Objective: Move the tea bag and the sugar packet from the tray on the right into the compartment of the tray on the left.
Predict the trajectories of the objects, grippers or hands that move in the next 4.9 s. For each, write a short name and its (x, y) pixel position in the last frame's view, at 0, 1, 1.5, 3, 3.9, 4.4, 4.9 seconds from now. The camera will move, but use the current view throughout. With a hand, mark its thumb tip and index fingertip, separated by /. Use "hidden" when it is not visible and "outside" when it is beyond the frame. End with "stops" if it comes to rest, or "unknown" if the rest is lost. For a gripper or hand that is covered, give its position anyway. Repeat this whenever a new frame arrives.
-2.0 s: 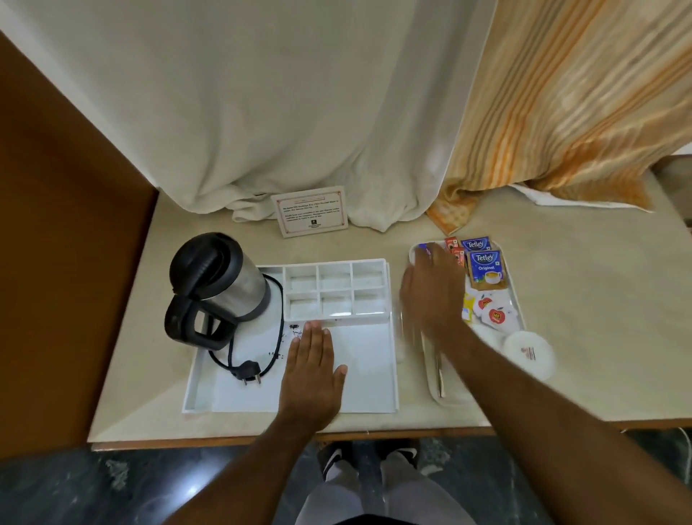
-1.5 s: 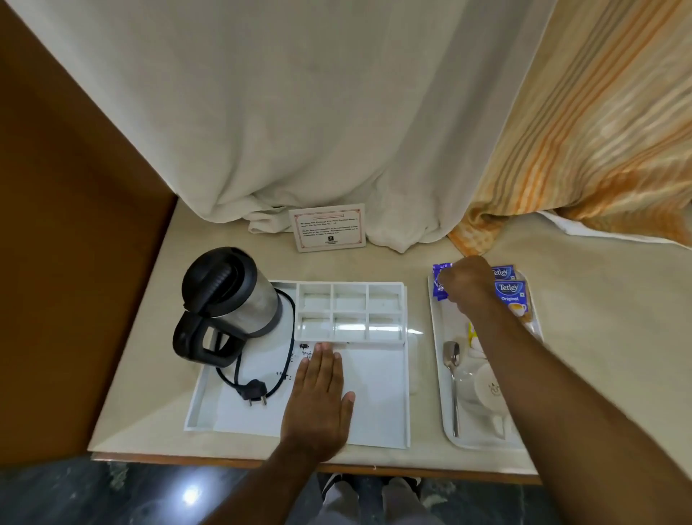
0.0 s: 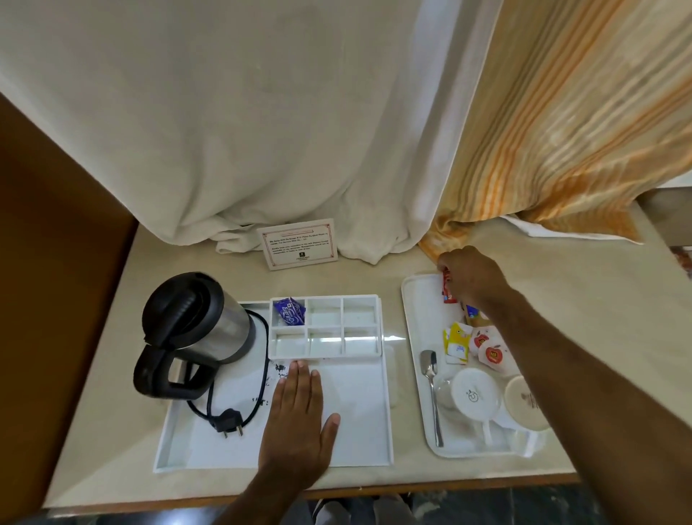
red coffee sachets: (448, 286) (321, 306) stops
blue Tetley tea bags: (472, 311) (472, 311) (473, 297) (347, 305) (362, 309) stops
yellow sachets: (457, 341) (457, 341) (457, 341) (457, 341) (453, 335) (421, 317) (284, 339)
right hand: (454, 282)/(443, 273) (460, 285)/(448, 259) (492, 309)/(478, 279) (368, 309)/(362, 301) (458, 350)/(450, 327) (408, 325)/(416, 321) (295, 332)/(283, 327)

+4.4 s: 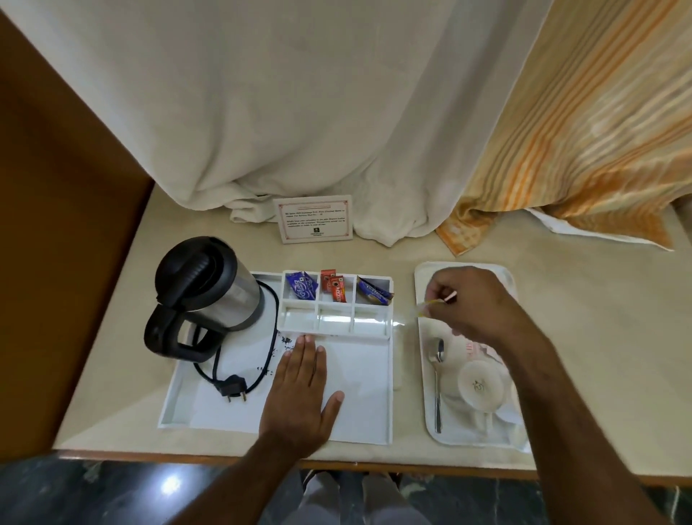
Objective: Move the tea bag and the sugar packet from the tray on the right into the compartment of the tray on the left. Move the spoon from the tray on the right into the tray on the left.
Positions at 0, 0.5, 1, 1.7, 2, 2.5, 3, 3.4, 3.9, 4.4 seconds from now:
yellow sachets: (435, 304) (292, 313) (298, 314) stops
white and red sugar packets: (500, 344) (500, 344) (500, 344) (482, 304) (343, 300) (328, 319) (326, 318) (330, 318) stops
right hand: (421, 311)/(430, 307) (305, 307)/(294, 301) (488, 307)/(477, 273) (477, 311)/(487, 304) (354, 300)/(344, 290) (348, 335)/(342, 322) (348, 343)/(348, 322) (329, 321)/(333, 304) (340, 317)/(335, 302) (440, 329)/(439, 317)

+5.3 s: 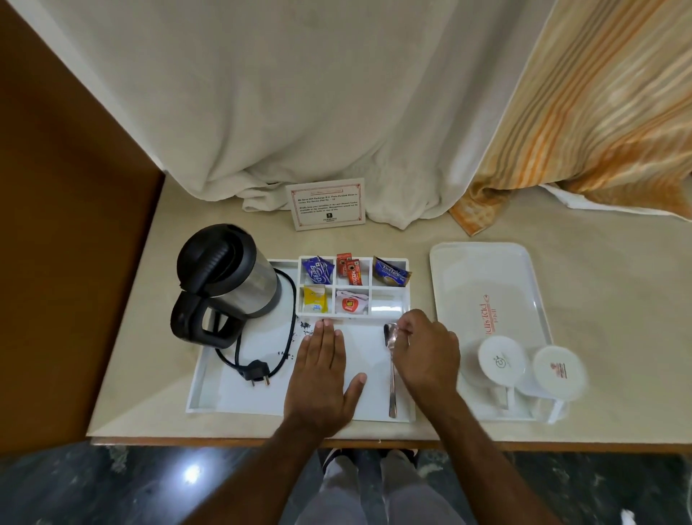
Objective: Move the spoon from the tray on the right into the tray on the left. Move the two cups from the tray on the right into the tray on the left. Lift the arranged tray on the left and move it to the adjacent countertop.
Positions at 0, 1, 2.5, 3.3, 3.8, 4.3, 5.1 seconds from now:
small blue sachets: (318, 270) (318, 270) (318, 270) (290, 283) (111, 424) outside outside
red coffee sachets: (349, 268) (349, 268) (349, 268) (326, 273) (152, 377) outside outside
blue Tetley tea bags: (390, 273) (390, 273) (390, 273) (370, 267) (207, 326) outside outside
yellow sachets: (315, 299) (315, 299) (315, 299) (295, 315) (143, 453) outside outside
white and red sugar packets: (351, 302) (351, 302) (351, 302) (335, 308) (187, 407) outside outside
metal spoon: (391, 368) (395, 369) (395, 369) (398, 363) (298, 401) outside outside
white cup: (501, 363) (501, 363) (501, 363) (320, 375) (224, 485) outside outside
white cup: (556, 373) (556, 373) (556, 373) (374, 362) (278, 418) outside outside
white compartment tray with kettle: (305, 338) (305, 338) (305, 338) (298, 360) (175, 504) outside outside
left hand: (363, 372)/(337, 331) (539, 399)/(492, 322) (219, 387)/(220, 362) (196, 389)/(191, 377) unknown
right hand: (400, 330)/(399, 328) (535, 405)/(590, 349) (421, 344)/(430, 327) (399, 321)/(401, 334) (262, 371)/(272, 365) outside outside

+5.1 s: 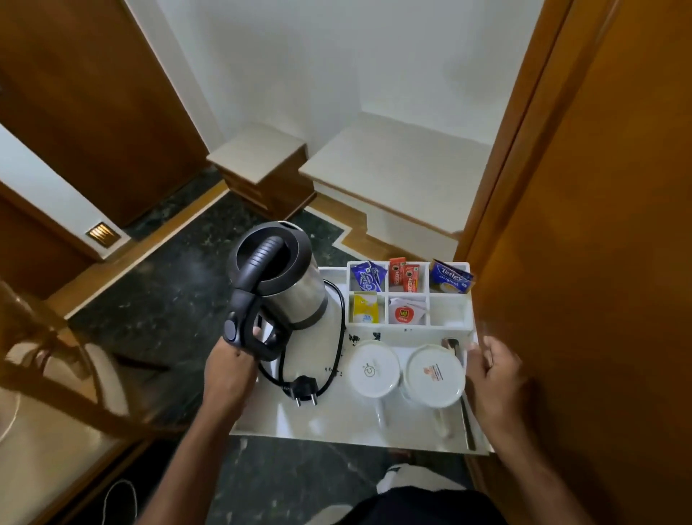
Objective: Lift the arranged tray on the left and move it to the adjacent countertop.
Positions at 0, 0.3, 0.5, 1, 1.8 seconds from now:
small blue sachets: (368, 276) (354, 194) (351, 157) (389, 123) (408, 133)
red coffee sachets: (403, 274) (387, 199) (381, 167) (412, 136) (427, 146)
blue Tetley tea bags: (450, 277) (422, 198) (411, 166) (436, 137) (445, 148)
yellow sachets: (365, 308) (352, 223) (348, 184) (381, 145) (400, 151)
white and red sugar packets: (407, 312) (386, 230) (378, 193) (405, 156) (419, 162)
metal spoon: (462, 394) (421, 286) (399, 239) (410, 192) (423, 191)
white cup: (373, 371) (356, 275) (347, 230) (373, 182) (393, 181)
white cup: (432, 377) (403, 277) (385, 232) (402, 186) (416, 186)
white compartment tray with kettle: (358, 357) (343, 262) (336, 217) (367, 170) (386, 170)
left hand: (257, 324)/(259, 343) (267, 234)/(266, 252) (272, 188)/(274, 201) (316, 154)/(316, 157) (343, 154)/(341, 160)
right hand: (473, 344)/(473, 343) (439, 260)/(442, 262) (422, 223)/(422, 229) (431, 180)/(430, 188) (442, 181)/(440, 189)

